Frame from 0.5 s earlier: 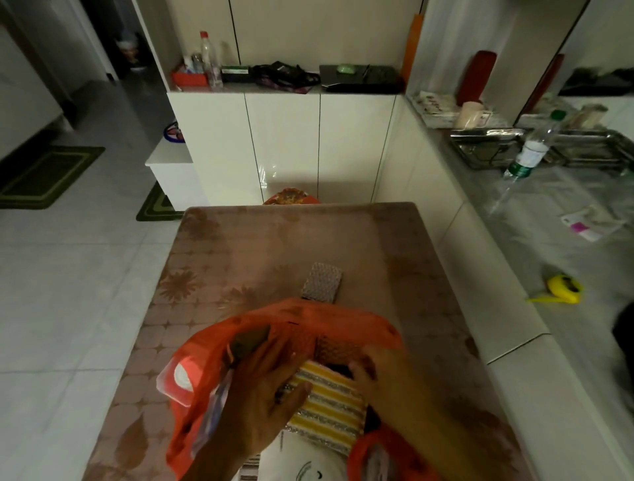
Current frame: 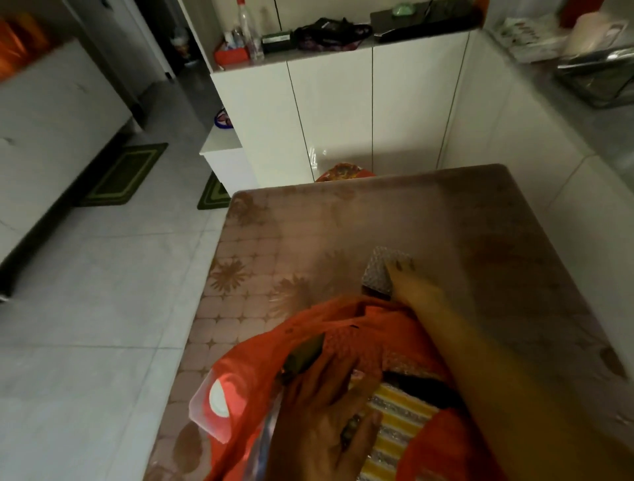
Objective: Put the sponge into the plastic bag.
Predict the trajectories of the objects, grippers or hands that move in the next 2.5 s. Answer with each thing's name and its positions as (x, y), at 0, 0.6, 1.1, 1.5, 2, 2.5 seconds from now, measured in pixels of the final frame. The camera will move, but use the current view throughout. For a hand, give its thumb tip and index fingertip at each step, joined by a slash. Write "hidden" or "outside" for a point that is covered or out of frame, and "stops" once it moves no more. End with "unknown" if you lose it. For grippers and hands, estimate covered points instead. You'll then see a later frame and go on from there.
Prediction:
grey scouring sponge: (384, 272) (405, 245) (383, 349) outside stops
orange plastic bag: (342, 397) (357, 410) outside outside outside outside
yellow striped sponge: (391, 431) (396, 441) outside stops
left hand: (374, 417)/(378, 370) (365, 398)/(372, 360) outside (168, 461)/outside (136, 405)/(180, 417) (100, 405)/(140, 413)
right hand: (390, 293)/(388, 264) (417, 280)/(424, 283) outside/(419, 448) outside outside outside

